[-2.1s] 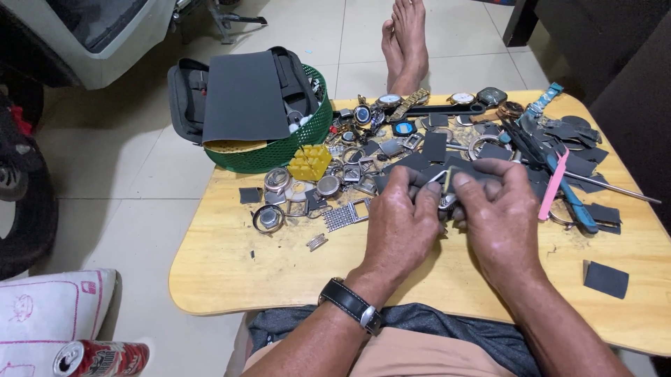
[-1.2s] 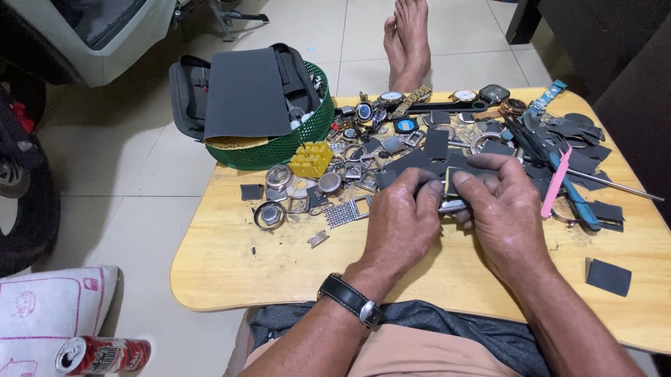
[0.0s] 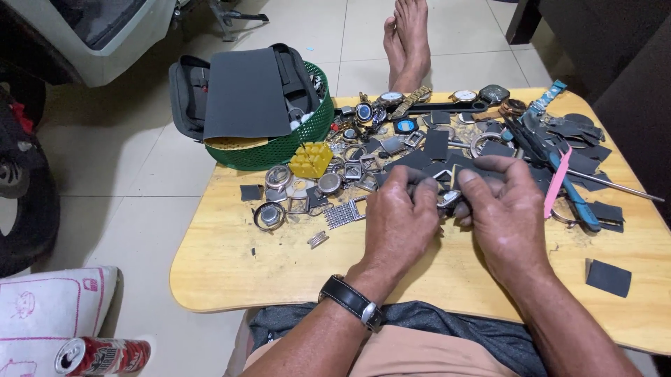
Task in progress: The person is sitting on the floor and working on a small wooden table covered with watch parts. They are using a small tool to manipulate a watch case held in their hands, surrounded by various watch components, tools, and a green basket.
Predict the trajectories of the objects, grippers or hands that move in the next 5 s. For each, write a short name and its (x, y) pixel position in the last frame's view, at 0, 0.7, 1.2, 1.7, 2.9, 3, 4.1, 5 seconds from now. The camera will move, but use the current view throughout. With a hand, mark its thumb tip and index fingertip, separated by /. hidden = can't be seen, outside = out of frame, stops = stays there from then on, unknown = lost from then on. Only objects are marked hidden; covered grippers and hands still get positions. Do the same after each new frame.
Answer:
square silver watch case: (445, 194) (447, 201) (452, 203) (455, 203) (445, 191) (453, 195) (442, 194) (441, 190)
small folded gray sandpaper piece: (460, 174) (451, 182) (458, 181) (460, 176) (453, 184) (466, 175) (451, 188) (452, 184)
left hand: (423, 186)/(427, 183) (430, 190)/(436, 188) (437, 192)/(440, 193) (440, 193)/(443, 196) (435, 191)/(439, 171) (441, 194)/(448, 181) (427, 193)/(437, 181) (433, 192)/(432, 174)
right hand: (470, 178)/(479, 160) (459, 181)/(476, 167) (463, 183)/(473, 165) (469, 177)/(481, 162) (461, 185)/(476, 163) (472, 176)/(482, 164) (459, 189)/(466, 170) (459, 190)/(470, 169)

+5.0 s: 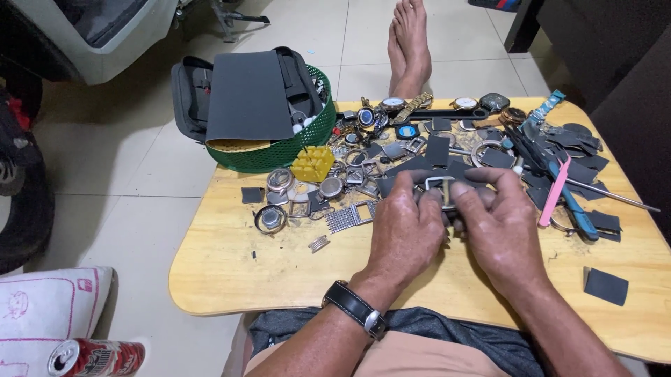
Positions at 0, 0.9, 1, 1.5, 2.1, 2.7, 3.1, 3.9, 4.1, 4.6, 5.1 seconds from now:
square silver watch case: (440, 194) (440, 196) (449, 199) stops
small folded gray sandpaper piece: (451, 188) (445, 190) (453, 181) (453, 185) (460, 181) (458, 181) (459, 180) (461, 178) (454, 182) stops
left hand: (432, 196)/(431, 178) (426, 192)/(431, 176) (434, 197)/(440, 180) (433, 198)/(440, 179) (437, 200)/(449, 180) (435, 201)/(443, 181) (435, 200)/(446, 180) (437, 199)/(445, 181) stops
right hand: (458, 194)/(468, 173) (457, 188)/(465, 170) (465, 181)/(470, 167) (460, 186)/(472, 167) (472, 180)/(487, 165) (465, 182)/(472, 168) (469, 182)/(480, 166) (472, 177)/(485, 160) (462, 184)/(478, 166) stops

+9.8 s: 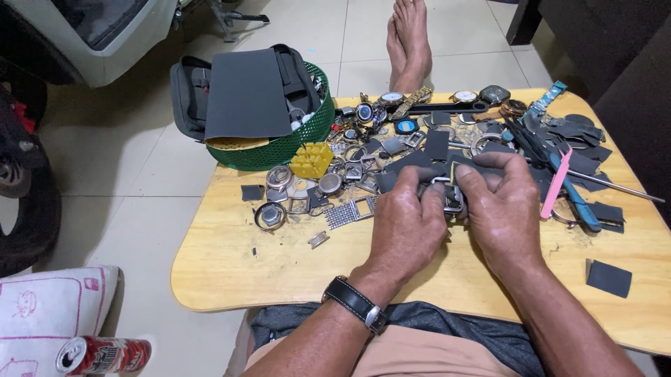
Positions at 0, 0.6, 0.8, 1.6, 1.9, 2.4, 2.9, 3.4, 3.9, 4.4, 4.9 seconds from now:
right hand: (468, 173)/(480, 157) (463, 173)/(478, 158) (464, 172)/(478, 157) (457, 178)/(471, 161) (458, 178)/(472, 162) (467, 166)/(480, 156) (453, 179)/(468, 163) (455, 175)/(466, 160) (452, 179)/(466, 165) (455, 181)/(459, 169) (461, 174)/(471, 160)

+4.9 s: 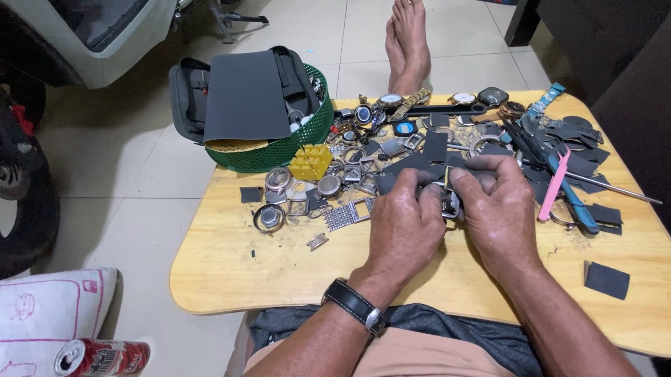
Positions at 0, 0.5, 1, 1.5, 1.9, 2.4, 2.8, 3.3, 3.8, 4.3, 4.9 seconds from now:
right hand: (459, 175)/(469, 161) (459, 180)/(469, 162) (448, 185)/(466, 163) (455, 179)/(467, 162) (449, 185)/(464, 163) (458, 175)/(467, 160) (451, 183)/(463, 162) (456, 176)/(470, 158) (456, 181)/(470, 163) (454, 182)/(457, 170) (459, 178)/(469, 163)

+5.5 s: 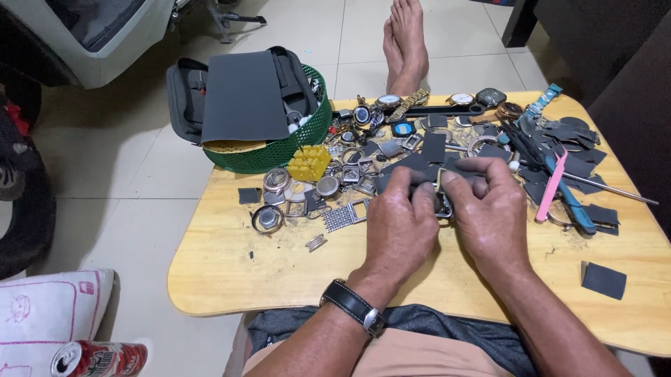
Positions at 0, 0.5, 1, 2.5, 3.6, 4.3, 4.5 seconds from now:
square silver watch case: (439, 201) (443, 202) (442, 201) (444, 199) (427, 186) (437, 196) (435, 196)
left hand: (424, 189)/(431, 183) (427, 189)/(435, 183) (425, 188)/(433, 183) (426, 189)/(433, 182) (414, 185)/(419, 168) (418, 189)/(428, 176) (420, 190)/(429, 178)
right hand: (451, 178)/(459, 163) (455, 172)/(468, 156) (455, 176)/(467, 159) (460, 172)/(475, 154) (449, 189)/(461, 166) (454, 179)/(470, 165) (451, 185)/(464, 165)

